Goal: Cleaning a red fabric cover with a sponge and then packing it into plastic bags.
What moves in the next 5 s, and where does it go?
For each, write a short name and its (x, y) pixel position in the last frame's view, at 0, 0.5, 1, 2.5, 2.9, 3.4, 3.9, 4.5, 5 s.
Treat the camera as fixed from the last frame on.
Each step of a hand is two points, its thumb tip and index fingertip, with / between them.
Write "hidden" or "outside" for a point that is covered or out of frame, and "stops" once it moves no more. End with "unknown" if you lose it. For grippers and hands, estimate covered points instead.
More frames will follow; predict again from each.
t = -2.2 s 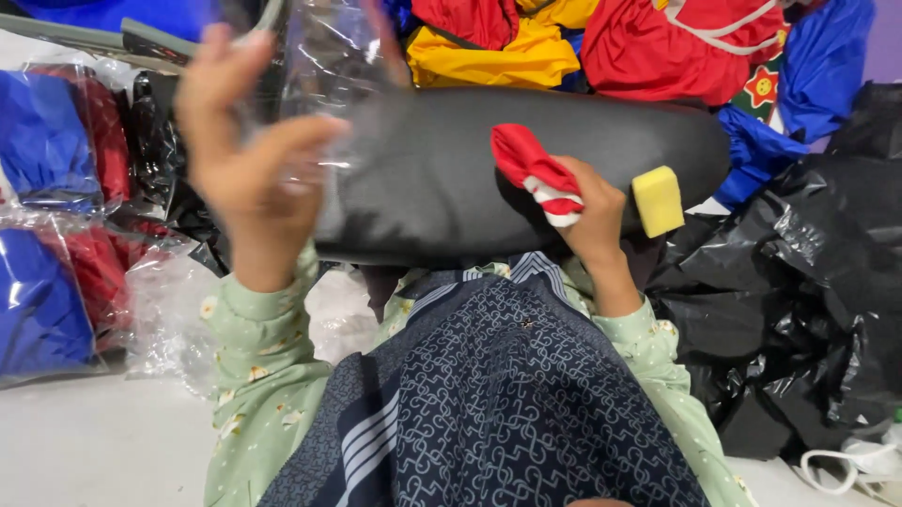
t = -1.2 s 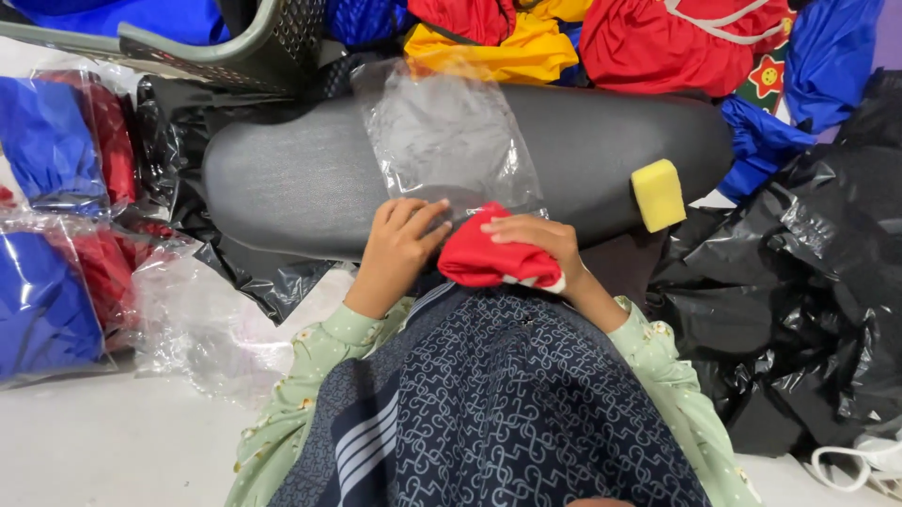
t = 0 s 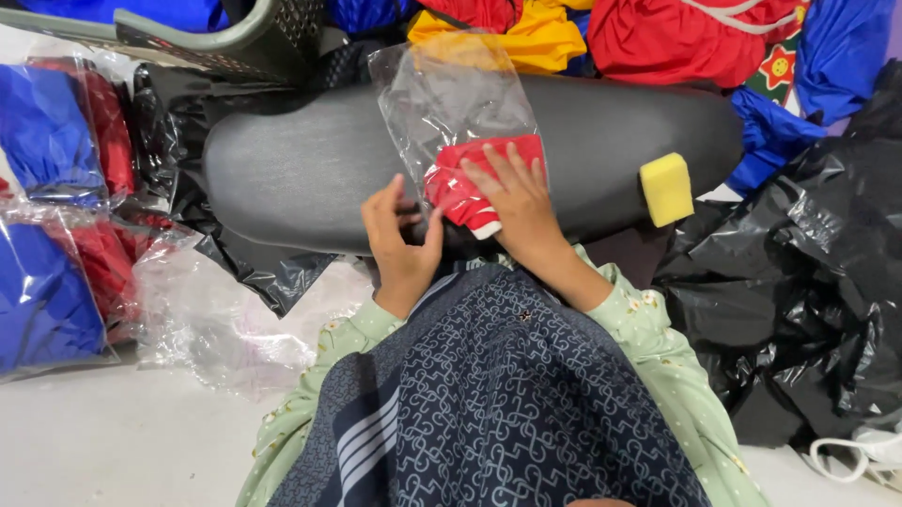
red fabric cover with white strap: (482, 180) (484, 206) (488, 193) (461, 100) (483, 167) (491, 198) (490, 192) (479, 195) (467, 198)
clear plastic bag: (458, 134) (465, 162) (466, 164) (476, 152) (485, 189) (490, 210) (495, 194) (481, 187) (466, 193)
left hand: (435, 213)/(402, 181) (483, 272)/(491, 281) (486, 271)/(492, 280) (438, 162)/(456, 147) (442, 240)/(461, 218) (433, 229)/(447, 206) (424, 195)/(414, 157) (435, 203)/(417, 170) (464, 200)/(454, 157)
right hand: (485, 208)/(467, 167) (484, 214)/(461, 198) (498, 269)/(477, 246) (536, 171)/(531, 113) (541, 228)/(524, 211) (555, 212)/(546, 207) (528, 253)/(514, 241) (471, 225)/(463, 160) (474, 203)/(457, 161)

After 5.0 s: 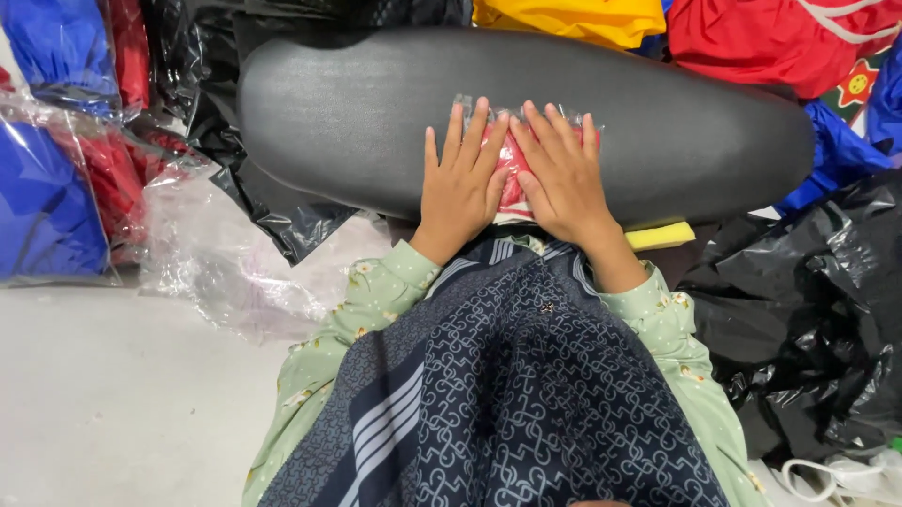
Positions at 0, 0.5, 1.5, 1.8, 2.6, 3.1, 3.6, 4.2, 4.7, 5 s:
red fabric cover with white strap: (513, 166) (508, 152) (546, 173) (548, 173) (548, 168) (712, 158) (667, 176) (586, 228) (561, 229) (571, 221)
clear plastic bag: (513, 161) (508, 148) (544, 171) (546, 169) (546, 164) (710, 158) (668, 173) (587, 222) (562, 229) (574, 219)
black plastic mailer bag: (282, 218) (282, 218) (282, 218) (277, 190) (438, 74) (569, 96) (518, 116) (621, 92) (572, 101) (556, 91)
left hand: (510, 168)/(508, 118) (501, 161)/(497, 112) (342, 232)/(341, 197) (303, 206)/(300, 202) (326, 133)/(344, 120) (454, 209)/(470, 196) (534, 197)/(524, 140) (536, 169)/(540, 159) (554, 202)/(552, 163) (550, 192)/(559, 161)
right hand: (520, 173)/(510, 123) (510, 164)/(507, 113) (555, 180)/(591, 154) (554, 176)/(593, 157) (560, 172)/(584, 133) (729, 167)/(759, 171) (730, 171)/(778, 133) (608, 203)/(595, 174) (575, 208)/(585, 169) (572, 282)/(566, 248)

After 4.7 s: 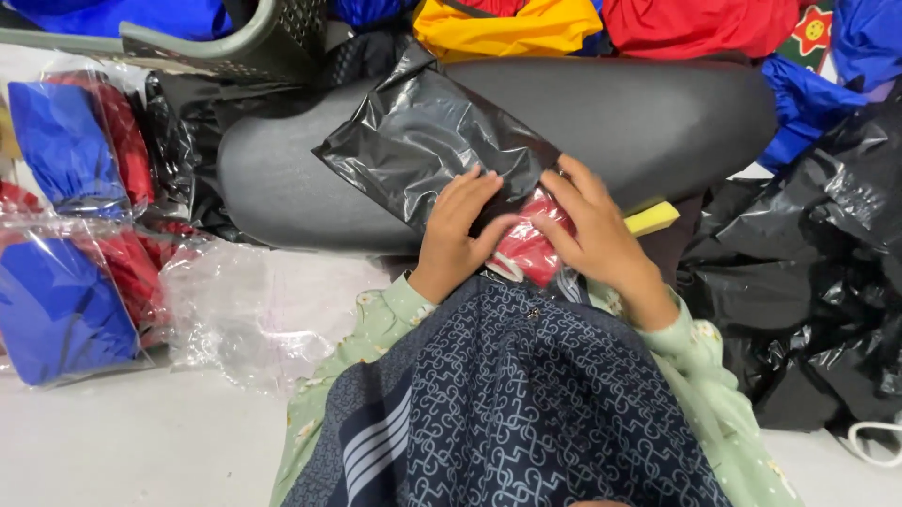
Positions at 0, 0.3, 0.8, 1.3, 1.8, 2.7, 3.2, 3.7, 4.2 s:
black plastic mailer bag: (437, 152) (437, 148) (433, 149) (446, 164) (439, 141) (524, 169) (533, 176) (528, 207) (521, 189)
left hand: (515, 216)/(504, 182) (511, 208)/(511, 178) (511, 205)/(520, 188) (439, 122)/(434, 89) outside (486, 261)/(504, 246) (500, 228)/(542, 222) (487, 278)/(511, 249) (467, 194)/(459, 210)
right hand: (537, 218)/(538, 180) (549, 288)/(536, 257) (495, 235)/(490, 226) (478, 225)/(484, 225) (488, 207)/(509, 219) (657, 204)/(657, 170) (571, 220)/(554, 218) (556, 257)/(554, 249) (559, 185)/(571, 210)

